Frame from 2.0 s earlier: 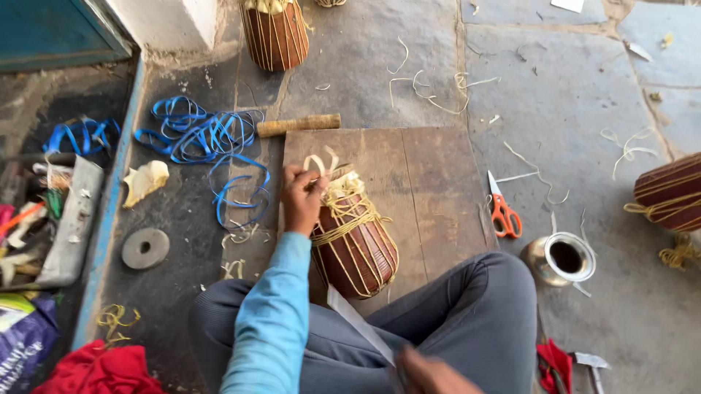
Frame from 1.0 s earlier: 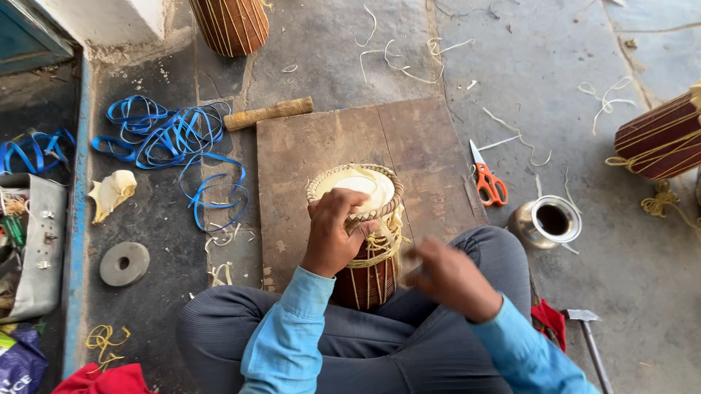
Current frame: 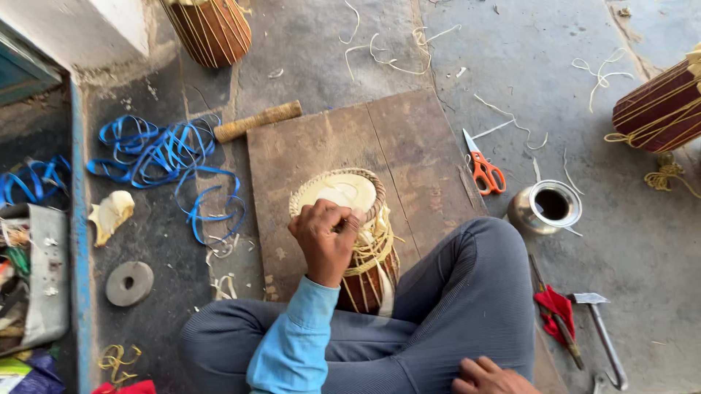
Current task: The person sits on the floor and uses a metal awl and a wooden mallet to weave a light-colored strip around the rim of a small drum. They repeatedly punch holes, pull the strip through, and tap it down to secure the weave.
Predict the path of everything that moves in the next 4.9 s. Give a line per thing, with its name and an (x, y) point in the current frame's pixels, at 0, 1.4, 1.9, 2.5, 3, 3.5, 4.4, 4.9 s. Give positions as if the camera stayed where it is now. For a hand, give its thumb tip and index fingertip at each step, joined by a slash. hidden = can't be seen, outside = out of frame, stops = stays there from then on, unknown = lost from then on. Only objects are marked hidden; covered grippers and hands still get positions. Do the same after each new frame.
small wooden drum with braided rim: (350, 235) (353, 223) (351, 220) (349, 221) (352, 223) (347, 222) stops
metal awl with wooden handle: hidden (467, 306) (442, 305) (437, 294) (436, 283) (418, 270) (388, 294) (391, 274)
left hand: (362, 214)/(352, 218) (386, 250)/(355, 226) (393, 244)/(354, 214) (385, 233)/(345, 213) (374, 226)/(335, 216) (367, 221)/(327, 212) (357, 206)/(331, 211) (352, 215)/(347, 211)
right hand: (465, 392)/(466, 389) (497, 348)/(478, 300) (461, 344)/(452, 297) (455, 318)/(446, 284) (454, 296)/(442, 265) (438, 293)/(425, 265) (384, 310)/(374, 274) (394, 248)/(385, 225)

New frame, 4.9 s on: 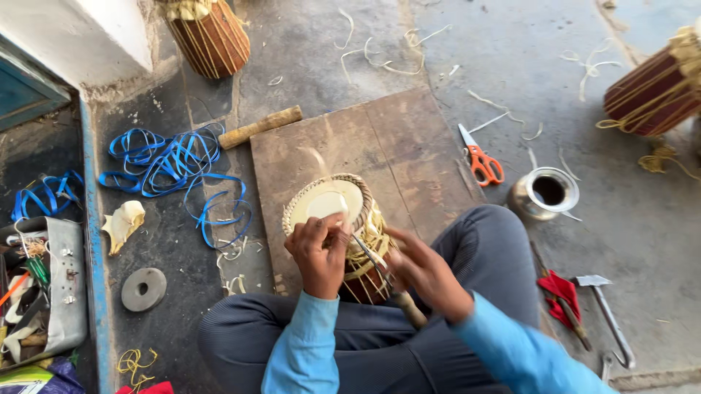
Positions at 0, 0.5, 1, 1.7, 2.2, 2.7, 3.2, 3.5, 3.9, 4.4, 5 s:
small wooden drum with braided rim: (342, 232) (352, 242) (353, 233) (358, 237) (356, 234) (347, 230) (338, 240) (354, 234) (352, 233) (348, 229) (354, 221)
metal awl with wooden handle: (391, 283) (403, 304) (403, 304) (403, 304) (403, 304) (392, 280) (427, 350) outside stops
cream rawhide strip: (375, 266) (400, 289) (431, 287) (364, 236) (361, 241) (366, 238) (292, 176) (378, 237) (393, 271) (385, 261) (390, 275)
left hand: (351, 227)/(346, 224) (376, 256)/(380, 248) (376, 249)/(372, 241) (386, 256)/(377, 260) (385, 256)/(376, 258) (374, 240)/(365, 235) (315, 199)/(309, 196) (383, 265)/(380, 249) (381, 262)/(374, 254) (381, 261)/(375, 255) (385, 261)/(384, 258)
right hand: (394, 257)/(383, 235) (397, 271)/(387, 258) (486, 326)/(470, 324) (402, 250)/(406, 224) (399, 254)/(395, 241) (389, 284)/(391, 275) outside (429, 318)/(426, 304) (414, 294)/(421, 292) (387, 271)/(392, 259) (394, 272)/(400, 261)

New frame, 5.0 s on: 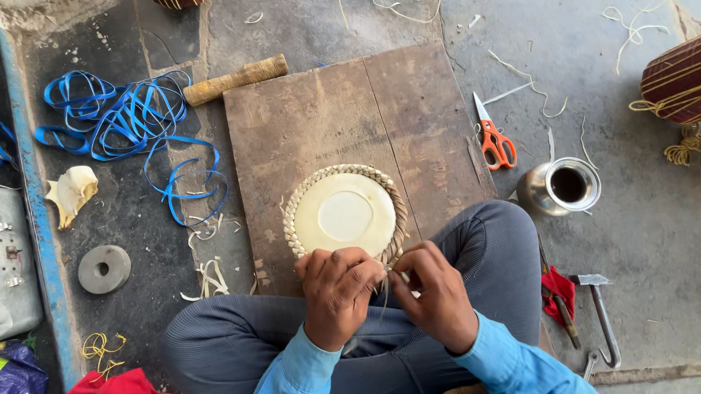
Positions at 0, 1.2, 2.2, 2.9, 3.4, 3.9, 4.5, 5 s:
small wooden drum with braided rim: (346, 222) (344, 223) (333, 215) (355, 218) (348, 207) (341, 205) (354, 208) (359, 223)
metal awl with wooden handle: (466, 390) (466, 390) (627, 196) (523, 182) (411, 167) (243, 154) (334, 172) (340, 202)
cream rawhide strip: (387, 282) (399, 306) (390, 291) stops
left hand: (383, 272)/(382, 269) (318, 228)/(281, 195) (297, 219)/(282, 203) (358, 244)/(353, 225) (350, 247)/(348, 215) (356, 254)/(346, 216) (355, 253)/(341, 209) (358, 262)/(343, 218)
right hand: (391, 277)/(399, 266) (412, 343)/(419, 326) (625, 193)/(652, 184) unknown

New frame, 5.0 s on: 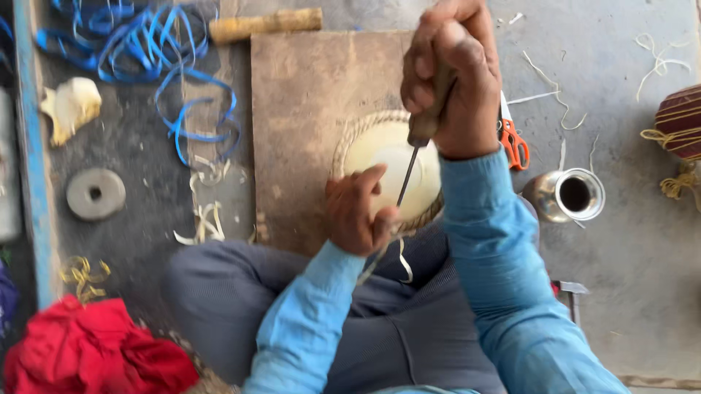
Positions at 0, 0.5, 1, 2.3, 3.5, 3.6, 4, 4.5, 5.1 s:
cream rawhide strip: (369, 268) (385, 239) (380, 251) (366, 255) (365, 248) (366, 250) (365, 247) (364, 246) (376, 242)
left hand: (392, 209)/(378, 165) (395, 208)/(386, 169) (376, 218)/(361, 220) (391, 256)/(392, 242) (378, 226)/(374, 220) (375, 227)/(373, 221) (377, 223)/(374, 219) (370, 225)/(371, 218) (385, 219)/(367, 218)
right hand: (449, 56)/(418, 34) (379, 255)/(388, 254) (376, 269)/(373, 269) (404, 260)/(408, 245) (392, 252)/(392, 242) (393, 248)/(392, 234) (391, 248)/(390, 234) (395, 242)/(395, 229) (409, 139)/(454, 97)

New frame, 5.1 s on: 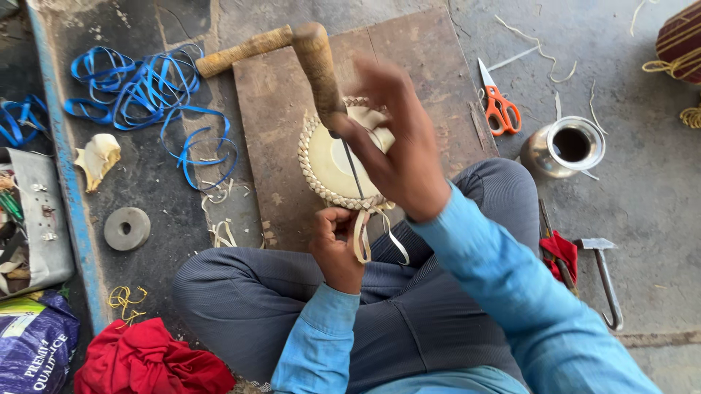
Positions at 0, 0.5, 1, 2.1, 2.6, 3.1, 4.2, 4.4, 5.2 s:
small wooden drum with braided rim: (348, 156) (360, 157) (352, 168) (353, 165) (350, 162) (358, 171) (367, 164) (358, 166) (352, 160)
metal awl with wooden handle: (330, 107) (335, 83) (375, 279) (408, 358) (408, 358) (399, 375) (668, 151) (655, 155) (367, 93)
cream rawhide strip: (360, 238) (368, 247) (374, 231) (420, 186) (415, 184) (368, 166) (368, 166) (368, 166) (380, 143)
left hand: (367, 214)/(350, 216) (373, 216)/(385, 199) (367, 218)/(373, 206) (374, 221)/(359, 211) (366, 217)/(353, 213) (368, 216)/(356, 203) (366, 206)/(359, 198) (364, 209)/(355, 199) (367, 176)/(359, 176)
right hand: (342, 126)/(365, 79) (334, 62)/(350, 6) (408, 300)/(367, 260) (367, 194)/(370, 188) (362, 196)/(361, 193) (413, 346)/(408, 331) (691, 127)/(682, 133) outside/(683, 128) (445, 46)/(421, 31)

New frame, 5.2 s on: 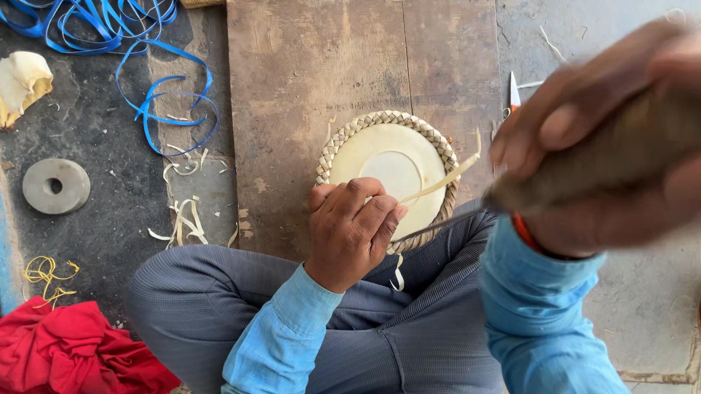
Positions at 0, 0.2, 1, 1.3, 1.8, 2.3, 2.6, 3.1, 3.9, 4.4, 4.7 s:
small wooden drum with braided rim: (388, 183) (376, 191) (404, 222) (407, 225) (417, 186) (404, 176) (386, 186) (397, 164) (382, 180) stops
metal awl with wooden handle: (515, 195) (402, 192) (499, 191) (501, 242) (436, 204) (373, 236) (449, 167) (418, 199) stops
cream rawhide strip: (399, 274) (399, 274) (399, 274) (399, 274) (399, 274) (399, 274) (399, 274) (393, 240) (388, 291) (360, 296) (367, 280)
cream rawhide strip: (440, 184) hidden hidden hidden hidden (473, 207) stops
left hand: (405, 209)/(394, 205) (400, 203)/(390, 200) (402, 202)/(399, 169) (407, 198)/(398, 189) (407, 196)/(396, 193) (407, 195)/(398, 196) (395, 197)/(387, 198) (389, 188)/(380, 186) (375, 267)/(379, 270) (381, 272)/(389, 260) (380, 263)/(381, 253)
right hand: (657, 148)/(608, 98) (567, 132)/(530, 91) (406, 170)/(391, 162) (378, 155)/(371, 154) (331, 103)/(348, 101) (438, 113)/(436, 82) (426, 185)/(460, 127) (391, 266)/(399, 264) (424, 288)/(420, 283) (409, 294)/(404, 285) (412, 278)/(414, 263)

